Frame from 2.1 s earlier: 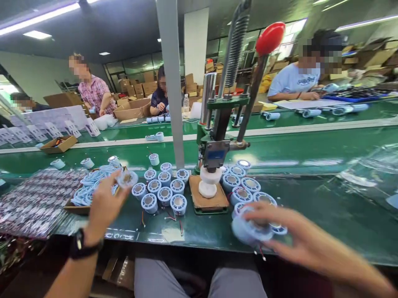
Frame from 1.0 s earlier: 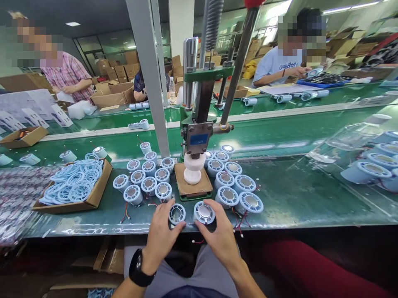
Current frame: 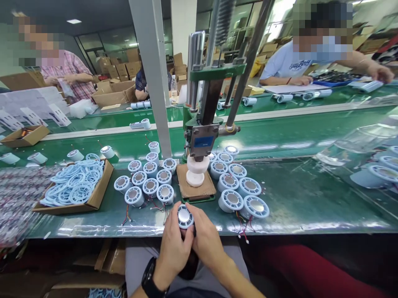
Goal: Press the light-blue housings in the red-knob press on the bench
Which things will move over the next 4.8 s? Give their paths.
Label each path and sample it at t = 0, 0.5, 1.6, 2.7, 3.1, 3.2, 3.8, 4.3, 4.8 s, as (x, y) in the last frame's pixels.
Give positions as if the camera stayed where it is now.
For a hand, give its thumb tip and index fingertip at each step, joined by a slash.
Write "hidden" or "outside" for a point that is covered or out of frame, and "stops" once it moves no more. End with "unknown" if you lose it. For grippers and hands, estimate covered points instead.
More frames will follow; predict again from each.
press lever with red knob: (264, 10) outside hidden outside stops
light-blue slotted ring: (185, 216) (183, 173) hidden hidden hidden hidden hidden hidden hidden
light-blue housing with wires: (185, 219) (183, 175) (196, 174) hidden hidden hidden hidden hidden hidden
bunch of light-blue housings: hidden hidden (162, 189) (159, 198) (174, 210) (190, 215) (249, 186) (294, 164) (294, 164)
bunch of light-blue housings: hidden hidden hidden hidden (138, 194) (137, 192) (149, 183) (160, 206) (149, 206)
left hand: (186, 225)/(180, 203) (193, 178)/(187, 165) (201, 179)/(189, 155) (144, 214)/(151, 202) (138, 203)/(145, 188) (142, 200)/(146, 184) (164, 195)/(164, 178) (150, 187)/(152, 179) (139, 193)/(141, 182)
right hand: (189, 225)/(183, 206) outside unknown

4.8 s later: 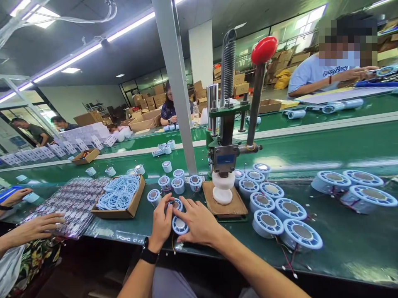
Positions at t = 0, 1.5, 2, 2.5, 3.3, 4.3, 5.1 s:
bunch of light-blue housings: (179, 217) (359, 225) (359, 213) stops
bunch of light-blue housings: (165, 188) (181, 192) (178, 204) (181, 211) (323, 195) (286, 177) (312, 187)
bunch of light-blue housings: hidden (187, 181) (187, 181) (187, 181) (190, 183) (193, 189) (184, 214)
left hand: (171, 204)/(172, 195) (183, 196)/(180, 187) (174, 198)/(176, 189) (171, 190)/(177, 189) (192, 184)/(186, 178) (197, 194)/(193, 185) (175, 208)/(174, 198)
right hand: (177, 244)/(171, 208) (333, 212)/(352, 205) (308, 208)/(330, 179) (176, 234)/(177, 205) (296, 206)/(310, 182) (283, 187)/(275, 171) (182, 229)/(178, 212)

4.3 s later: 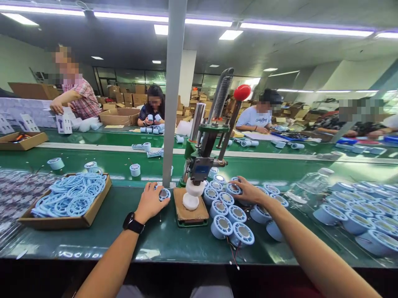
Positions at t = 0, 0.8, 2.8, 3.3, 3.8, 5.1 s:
bunch of light-blue housings: (234, 189) (253, 197) hidden hidden hidden hidden
bunch of light-blue housings: (164, 195) (152, 221) hidden hidden hidden hidden
light-blue housing with wires: hidden hidden hidden hidden (174, 244) (165, 221)
pair of light-blue housings: hidden hidden (109, 161) (131, 158) (128, 190) (124, 196)
left hand: (166, 200)/(164, 190) (144, 215)/(143, 203) (126, 158)/(121, 155) (136, 161)/(131, 157) (133, 194)/(129, 183) (123, 222)/(129, 216)
right hand: (232, 197)/(228, 183) (148, 237)/(146, 218) unknown

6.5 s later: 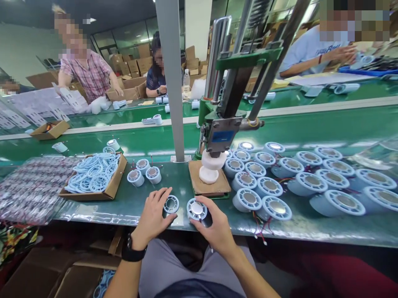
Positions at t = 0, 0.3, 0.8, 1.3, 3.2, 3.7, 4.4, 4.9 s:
light-blue housing with wires: (198, 209) (196, 208) (197, 211) (194, 211) (215, 171) hidden hidden hidden
light-blue slotted ring: (171, 204) (180, 205) (195, 208) (194, 208) (215, 169) hidden hidden hidden
light-blue housing with wires: (154, 175) (154, 175) (154, 175) (154, 175) (154, 175) (154, 175) (154, 175) (175, 197)
light-blue slotted ring: hidden hidden hidden hidden hidden hidden (148, 196) (160, 196)
left hand: (172, 211)/(171, 189) (181, 212)/(176, 188) (193, 218)/(193, 187) (196, 219)/(193, 196) (129, 172)/(134, 160) (116, 172)/(110, 174) (143, 197)/(143, 202) (163, 202)/(157, 186)
right hand: (194, 216)/(196, 200) (193, 217)/(196, 196) (198, 215)/(205, 189) (204, 221)/(194, 196) (201, 169)/(226, 154) unknown

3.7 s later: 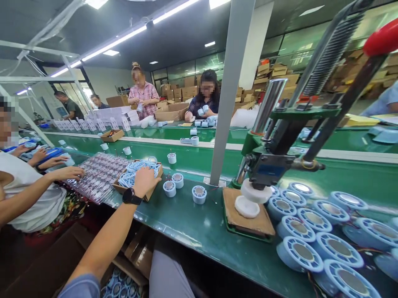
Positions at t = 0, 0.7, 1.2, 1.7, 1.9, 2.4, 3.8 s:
press lever with red knob: (384, 39) (384, 39) (384, 39) (384, 39) (384, 39) (384, 39) outside
light-blue housing with wires: (199, 195) (199, 195) (212, 214) (216, 229) (221, 230) (219, 230) (309, 203)
light-blue slotted ring: hidden (180, 207) (190, 211) (198, 211) (217, 229) (216, 228) hidden
light-blue housing with wires: (172, 158) (172, 158) (172, 158) (172, 158) (172, 158) (172, 158) (202, 161)
left hand: (157, 176)/(152, 177) (176, 206)/(175, 211) (192, 218)/(189, 201) (200, 220)/(195, 197) (218, 240)/(210, 205) (218, 238)/(214, 216) (208, 155)/(205, 152)

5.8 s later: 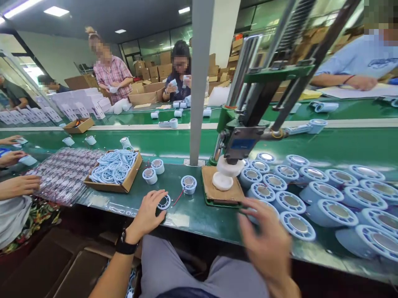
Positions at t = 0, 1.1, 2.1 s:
press lever with red knob: (348, 10) (348, 10) outside
light-blue housing with wires: (188, 185) (199, 214) (201, 174)
light-blue slotted ring: (163, 201) (198, 212) (201, 170)
left hand: (161, 209)/(168, 193) (196, 221)/(200, 193) (207, 180)/(204, 165)
right hand: (224, 209)/(223, 193) (199, 222)/(206, 194) unknown

